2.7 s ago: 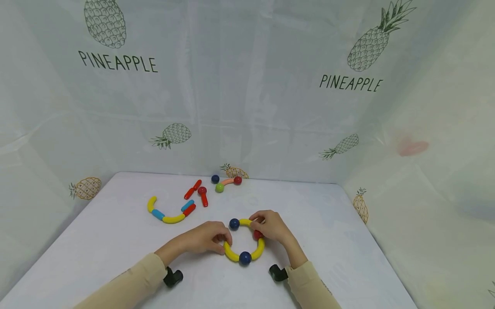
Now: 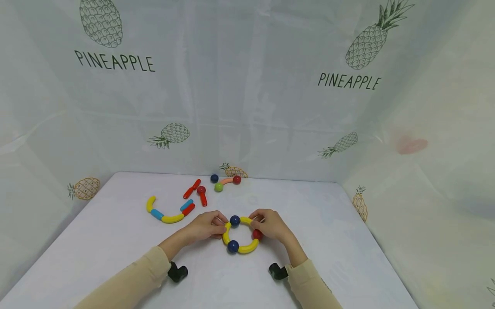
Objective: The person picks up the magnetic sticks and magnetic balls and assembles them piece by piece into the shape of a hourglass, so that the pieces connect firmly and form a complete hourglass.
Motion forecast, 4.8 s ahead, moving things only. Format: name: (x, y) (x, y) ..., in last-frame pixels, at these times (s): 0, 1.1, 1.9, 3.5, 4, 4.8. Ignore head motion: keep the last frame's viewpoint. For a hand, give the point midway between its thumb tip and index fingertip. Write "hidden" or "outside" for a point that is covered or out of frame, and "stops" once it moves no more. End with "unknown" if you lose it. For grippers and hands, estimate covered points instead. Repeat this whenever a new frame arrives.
short red magnetic stick: (203, 200) (203, 200) (203, 200) (204, 204) (204, 206) (221, 204)
left hand: (227, 230) (231, 229) (231, 227) (206, 209) (206, 212) (222, 208)

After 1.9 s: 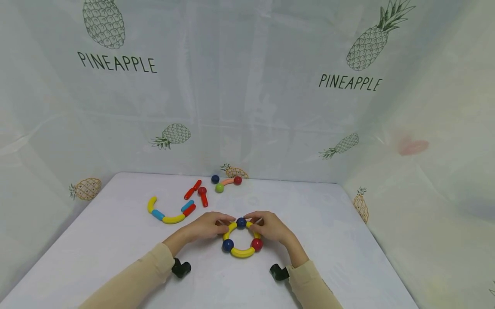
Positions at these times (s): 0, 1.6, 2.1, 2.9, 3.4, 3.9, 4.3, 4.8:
short red magnetic stick: (204, 201) (205, 205) (205, 207) (222, 205) (237, 211) (241, 212) (243, 213) (246, 213)
left hand: (232, 228) (207, 210) (206, 212) (223, 208) (238, 213) (242, 214) stops

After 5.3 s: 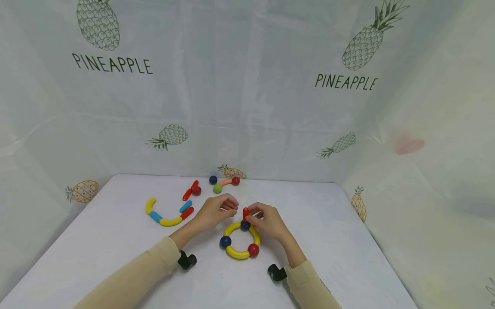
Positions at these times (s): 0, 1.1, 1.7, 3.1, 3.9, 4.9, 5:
short red magnetic stick: (245, 215) (249, 212) (249, 213) (251, 215) (256, 223) stops
short red magnetic stick: (187, 213) (188, 211) (190, 215) (213, 213) (225, 225) stops
left hand: (237, 211) (188, 216) (188, 218) (215, 217) (226, 230) stops
right hand: (246, 218) (250, 215) (249, 216) (252, 219) (257, 228) stops

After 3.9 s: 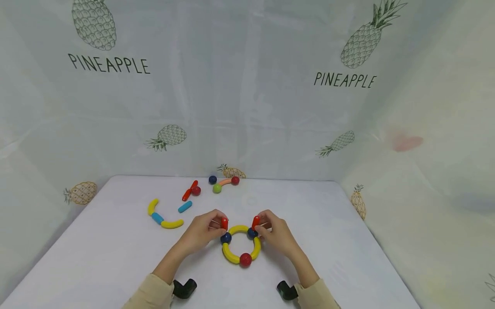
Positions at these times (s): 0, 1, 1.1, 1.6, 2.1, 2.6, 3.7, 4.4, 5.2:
short light blue magnetic stick: (185, 207) (185, 207) (185, 207) (185, 207) (185, 207) (186, 205) (193, 205) (217, 234) (222, 235)
left hand: (226, 230) (226, 233) (227, 233) (227, 233) (214, 222) (187, 207) (193, 206) (219, 238) (223, 239)

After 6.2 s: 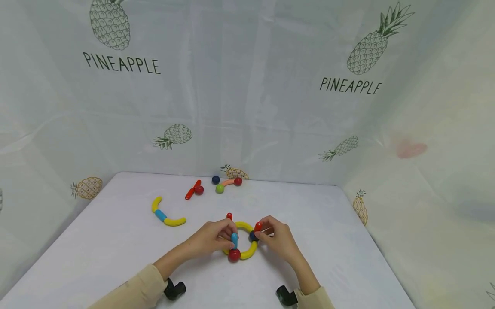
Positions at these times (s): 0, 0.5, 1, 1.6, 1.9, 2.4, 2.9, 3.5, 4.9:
red magnetic ball: (199, 190) (199, 190) (199, 190) (199, 190) (199, 190) (200, 189) (199, 192) (209, 194) (237, 208)
left hand: (236, 243) (233, 241) (234, 242) (231, 240) (217, 216) (204, 192) (201, 194) (209, 198) (237, 212)

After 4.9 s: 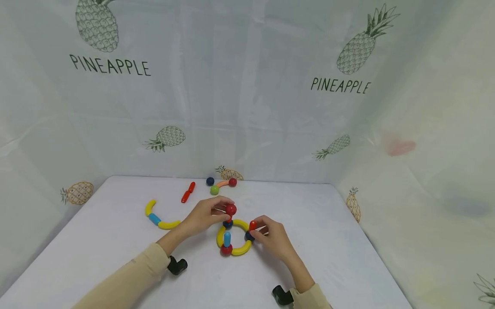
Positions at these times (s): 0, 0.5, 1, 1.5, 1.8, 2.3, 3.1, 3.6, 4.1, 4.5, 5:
short red magnetic stick: (253, 227) (248, 225) (244, 225) (242, 226) (242, 226) (242, 226) (241, 226) (241, 226) (241, 226) (239, 227) (235, 230)
red magnetic ball: (231, 209) (235, 214) (236, 217) (236, 217) (236, 217) (236, 218) (236, 218) (235, 218) (235, 219) (233, 220) (230, 224)
left hand: (232, 213) (237, 219) (238, 221) (237, 220) (237, 221) (236, 220) (225, 223) (225, 233) stops
right hand: (251, 232) (247, 231) (244, 231) (242, 231) (242, 231) (241, 230) (239, 226) (239, 224) (238, 224) (237, 226) (234, 229)

